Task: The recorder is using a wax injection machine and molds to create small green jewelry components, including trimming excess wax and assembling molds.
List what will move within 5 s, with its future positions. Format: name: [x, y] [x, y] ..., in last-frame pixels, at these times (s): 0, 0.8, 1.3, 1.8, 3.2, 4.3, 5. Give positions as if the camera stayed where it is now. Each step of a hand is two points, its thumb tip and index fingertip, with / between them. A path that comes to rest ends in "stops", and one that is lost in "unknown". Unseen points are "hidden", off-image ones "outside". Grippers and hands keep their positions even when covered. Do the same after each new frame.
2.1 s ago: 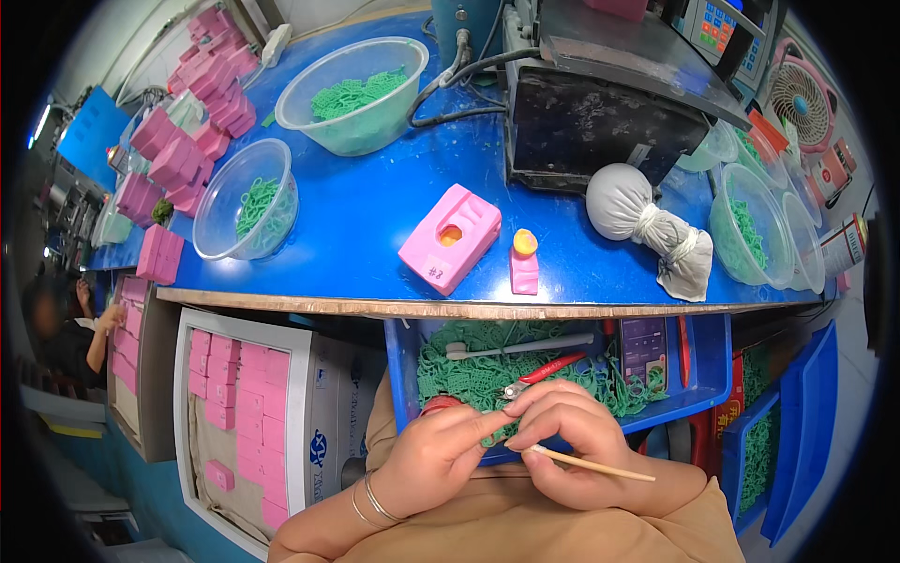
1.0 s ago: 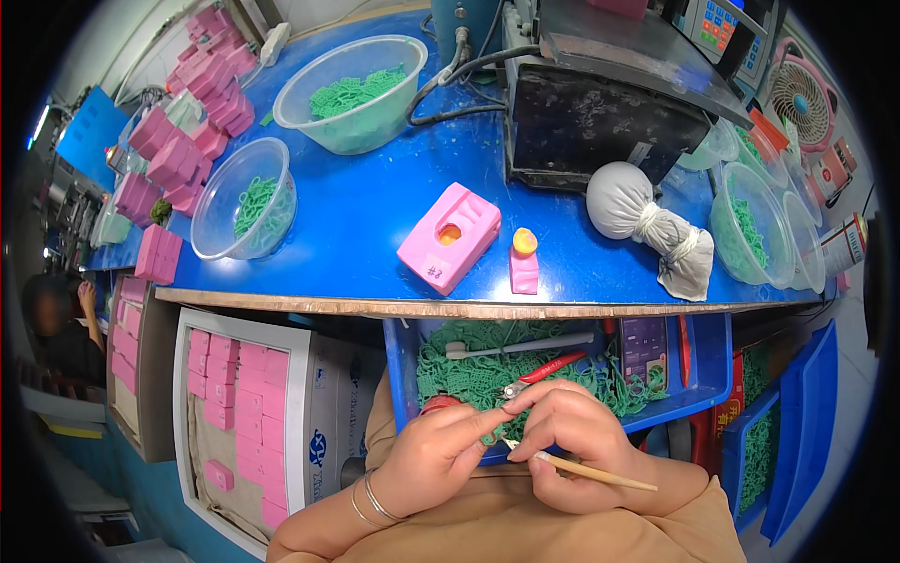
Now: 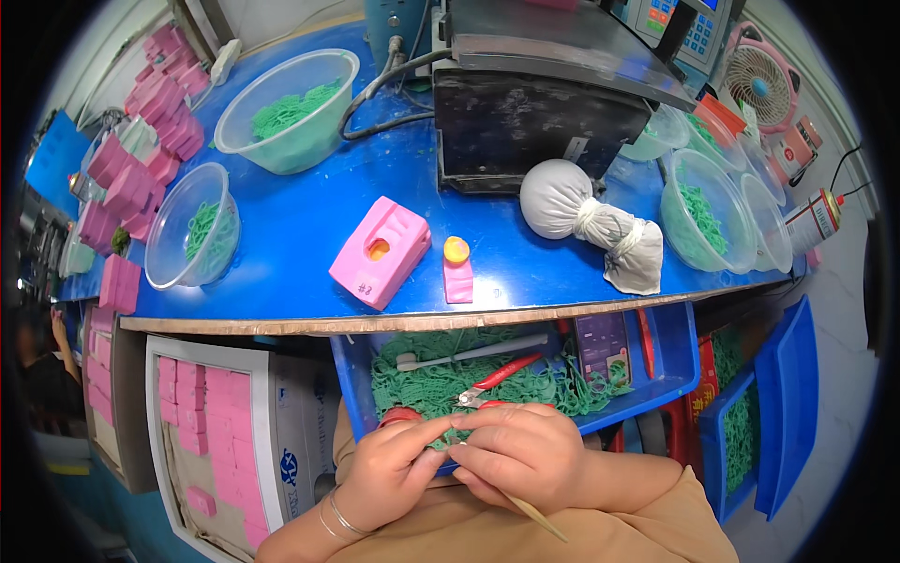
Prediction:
green wax ring: [450, 438] [446, 444] [445, 442] [444, 442] [429, 432] [428, 433] [454, 447]
wooden-handled craft knife: [520, 504] [523, 507] [524, 505] [528, 504] [540, 484] [526, 496] [552, 466]
left hand: [437, 451]/[453, 416] [440, 450]/[449, 429] [439, 447]/[446, 427] [441, 443]/[447, 427] [433, 435]/[442, 420] [436, 436]/[445, 422] [448, 451]/[462, 434]
right hand: [459, 472]/[464, 455] [460, 475]/[462, 455] [458, 476]/[460, 454] [460, 471]/[461, 451] [479, 527]/[467, 534] [471, 527]/[456, 532] [493, 457]/[500, 446]

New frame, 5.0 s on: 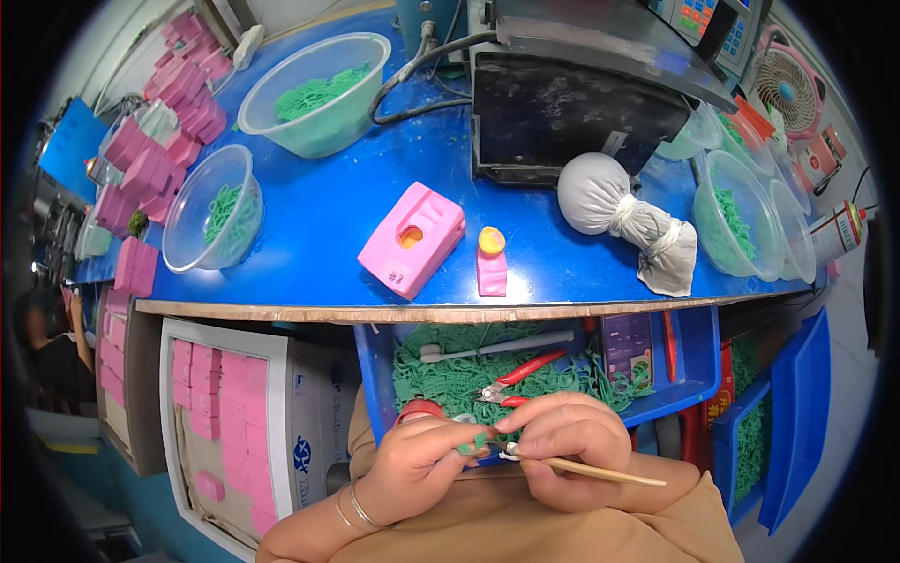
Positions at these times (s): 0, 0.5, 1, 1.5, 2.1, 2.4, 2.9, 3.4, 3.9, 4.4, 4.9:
green wax ring: [477, 443] [476, 448] [477, 446] [467, 433] [496, 428] [498, 436] [485, 433] [483, 435] stops
wooden-handled craft knife: [577, 467] [571, 477] [564, 486] [524, 440] [573, 429] [573, 430] [570, 481] [570, 482] [560, 488] stops
left hand: [469, 447]/[485, 430] [462, 455]/[482, 432] [466, 445]/[481, 431] [479, 442]/[501, 404] [476, 446]/[479, 393] [479, 438]/[502, 426] [463, 437]/[492, 416] unknown
right hand: [517, 455]/[526, 445] [510, 467]/[519, 454] [508, 464]/[512, 458] [485, 447]/[490, 424] [533, 431]/[541, 427] [530, 437]/[543, 429] [528, 481]/[508, 465] [528, 472]/[501, 456] [521, 483]/[498, 460] [520, 489]/[500, 470] [519, 477]/[495, 462]

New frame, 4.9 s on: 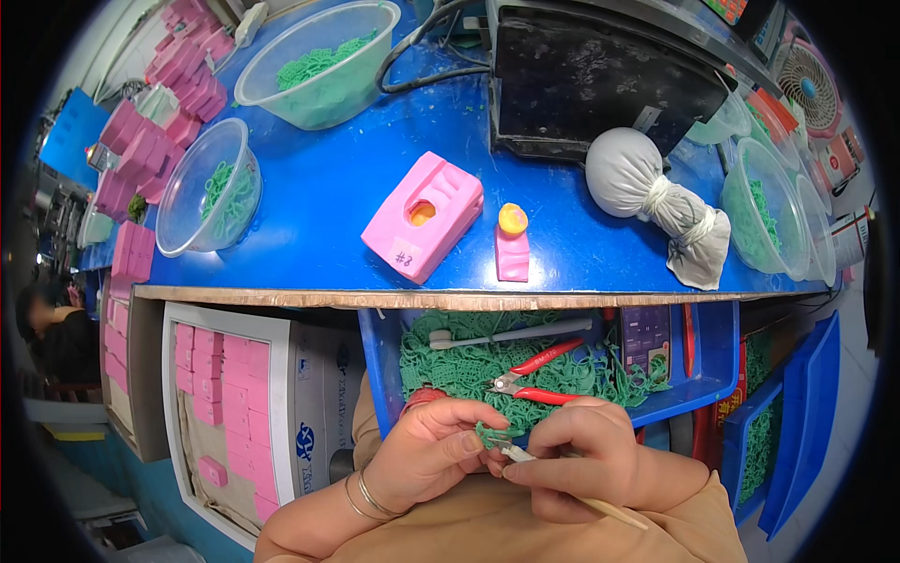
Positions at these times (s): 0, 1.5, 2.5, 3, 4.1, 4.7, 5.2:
green wax ring: [492, 436] [489, 442] [482, 425] [470, 405] [481, 435] [504, 410] [654, 328]
wooden-handled craft knife: [574, 491] [583, 487] [579, 494] [578, 497] [609, 225] stops
left hand: [464, 437]/[499, 414] [461, 441]/[499, 415] [461, 432]/[483, 413] [447, 414]/[463, 411] [446, 426]/[471, 449] [433, 398]/[462, 423] [447, 422]/[480, 398]
right hand: [531, 478]/[508, 464] [539, 490]/[520, 480] [523, 483]/[507, 476] [530, 535]/[535, 524] [514, 435]/[512, 410] [530, 424]/[536, 413] [658, 367]/[673, 361]

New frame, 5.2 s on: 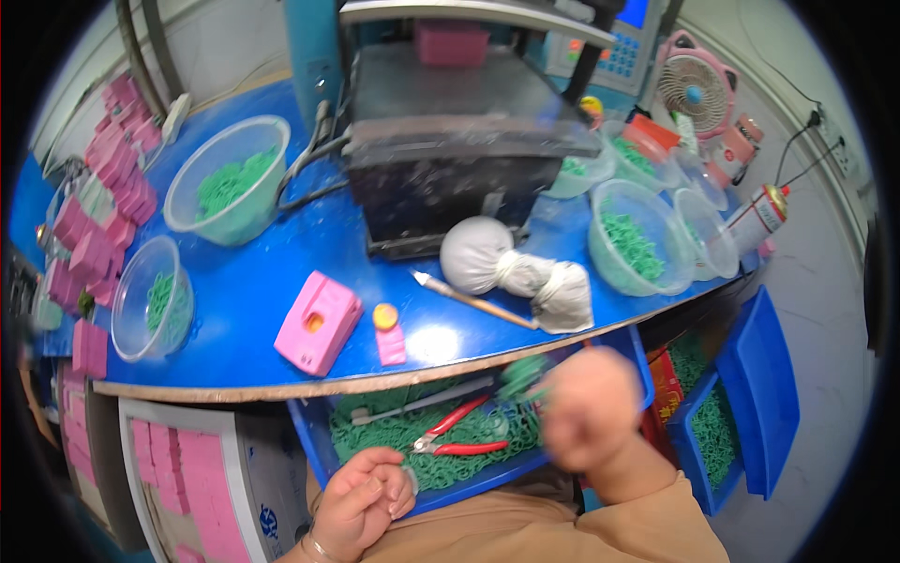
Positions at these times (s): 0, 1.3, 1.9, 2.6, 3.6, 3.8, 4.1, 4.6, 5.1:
pink mold with yellow cavity, marked #8: [318, 324] [289, 455] [365, 494] [380, 474] [416, 528] [414, 529] [394, 502] [392, 500] [405, 512]
white cloth powder pouch: [510, 270] [510, 270] [388, 468] [506, 277] stops
left hand: [373, 480]/[398, 458] [236, 427]/[266, 406] [315, 431]/[359, 423] [368, 477]/[358, 443] [415, 517]/[398, 488] [418, 515]/[400, 485] [399, 502]/[386, 471] [384, 492]/[368, 471] [419, 508]/[395, 480]
right hand: [535, 408]/[548, 400] [409, 534]/[380, 506] [444, 481]/[399, 479] [380, 347]/[402, 336] [361, 502]/[392, 470] [356, 479]/[395, 467] [362, 481]/[396, 456] [375, 503]/[383, 469] [383, 507]/[411, 470]

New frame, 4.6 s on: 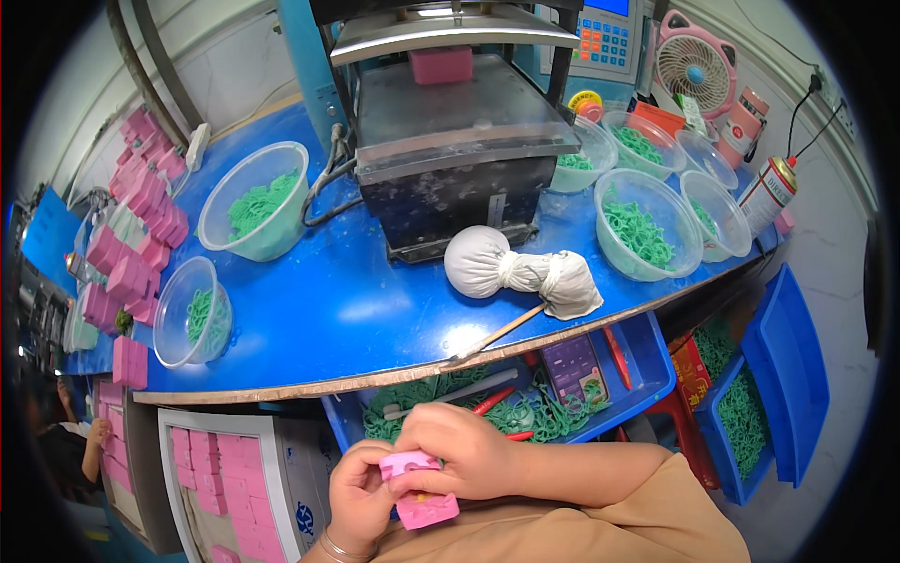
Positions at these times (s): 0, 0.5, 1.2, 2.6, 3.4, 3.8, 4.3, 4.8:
pink mold with yellow cavity, marked #8: [418, 487] [431, 499] [403, 502] [396, 464] [339, 356] [319, 382] [320, 355] [423, 451]
clear plastic plate: [456, 115] [456, 115] [456, 115] [456, 115] [464, 137] [468, 365] [414, 431] [427, 420]
pink rectangular mold block: [442, 65] [442, 65] [442, 65] [442, 65] [449, 80] [467, 277] [272, 304] [286, 321]
left hand: [411, 480]/[396, 460] [444, 495]/[421, 468] [389, 492]/[383, 468] [410, 493]/[383, 436] [360, 400]/[311, 313] [374, 441]/[257, 314] [368, 406]/[296, 329] [411, 490]/[421, 498]
right hand: [400, 487]/[408, 456] [408, 492]/[436, 457] [418, 501]/[402, 475] [418, 467]/[428, 440] [546, 148]/[488, 199] [580, 428]/[493, 361] [493, 483]/[433, 432] [481, 492]/[458, 492]

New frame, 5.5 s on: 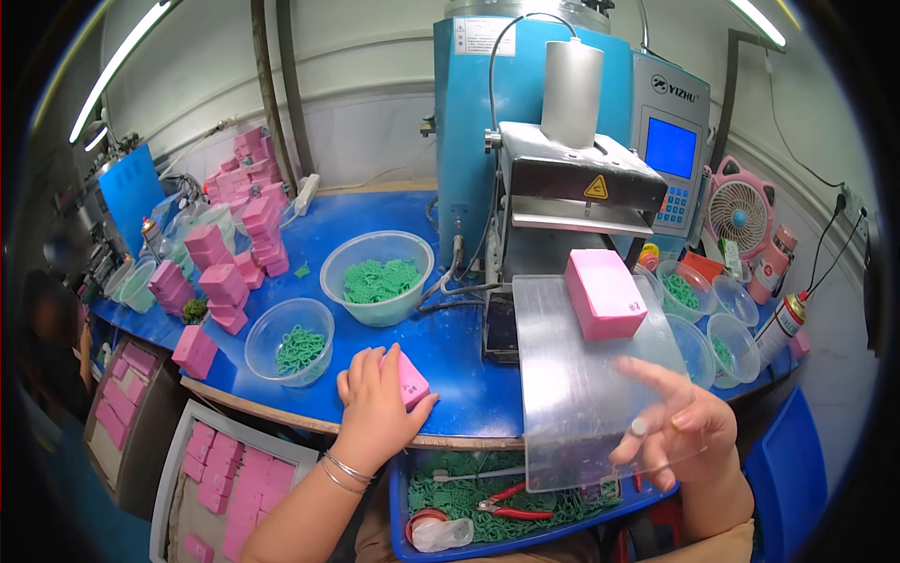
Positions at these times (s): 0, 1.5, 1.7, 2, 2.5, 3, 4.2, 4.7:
wooden-handled craft knife: [553, 423] [553, 423] [553, 423] [538, 431] [544, 461] [518, 473] [518, 389] [518, 389]
clear plastic plate: [598, 377] hidden hidden hidden [559, 273] stops
pink rectangular mold block: [406, 381] [208, 519] [209, 520] hidden hidden hidden hidden hidden
small pink mold block: [198, 546] [198, 546] [198, 546] [198, 543] [264, 493] [367, 527] [451, 499] [447, 493]
left hand: [429, 400]/[396, 344] [226, 530]/[191, 507] [217, 540]/[179, 512] [210, 554]/[189, 537] [220, 510]/[257, 483] [277, 542]/[376, 546] [457, 527]/[445, 487] [462, 538]/[444, 503]

